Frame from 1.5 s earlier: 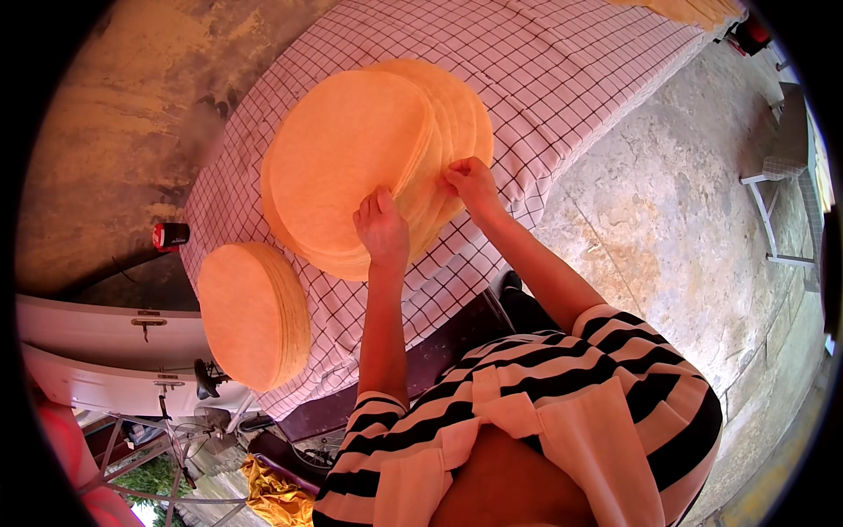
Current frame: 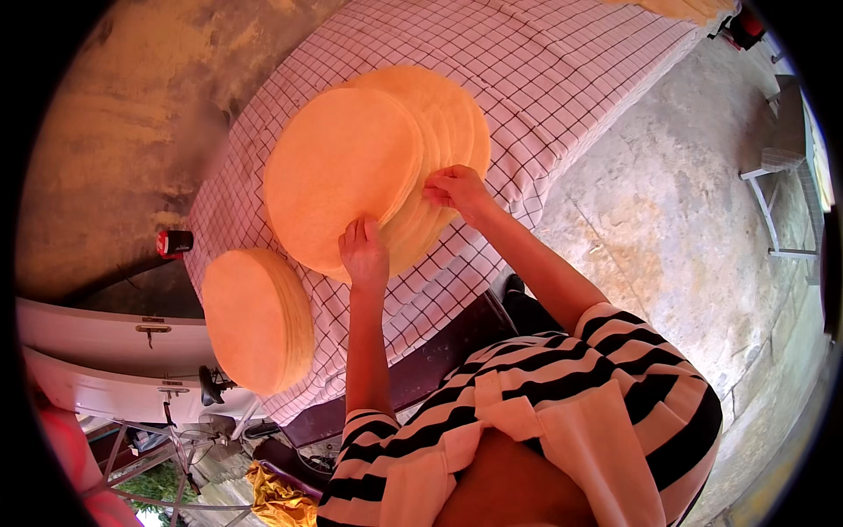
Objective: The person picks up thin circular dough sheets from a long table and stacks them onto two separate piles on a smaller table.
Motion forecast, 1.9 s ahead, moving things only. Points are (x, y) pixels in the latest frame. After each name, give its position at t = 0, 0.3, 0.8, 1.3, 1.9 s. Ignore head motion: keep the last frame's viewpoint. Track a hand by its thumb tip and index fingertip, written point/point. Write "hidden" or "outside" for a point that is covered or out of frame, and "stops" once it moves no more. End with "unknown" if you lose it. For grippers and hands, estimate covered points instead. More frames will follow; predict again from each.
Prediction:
bunch of thin round dough sheets: (342, 174) (344, 173) (296, 126) (351, 170) (350, 169)
left hand: (368, 230)/(369, 212) (383, 223)/(380, 204) (280, 182)/(278, 169) (384, 226)/(384, 210) (383, 221)/(382, 202)
right hand: (433, 176)/(432, 180) (407, 192)/(406, 192) (410, 187)/(410, 182) (437, 169)/(438, 164) (427, 181)/(437, 181)

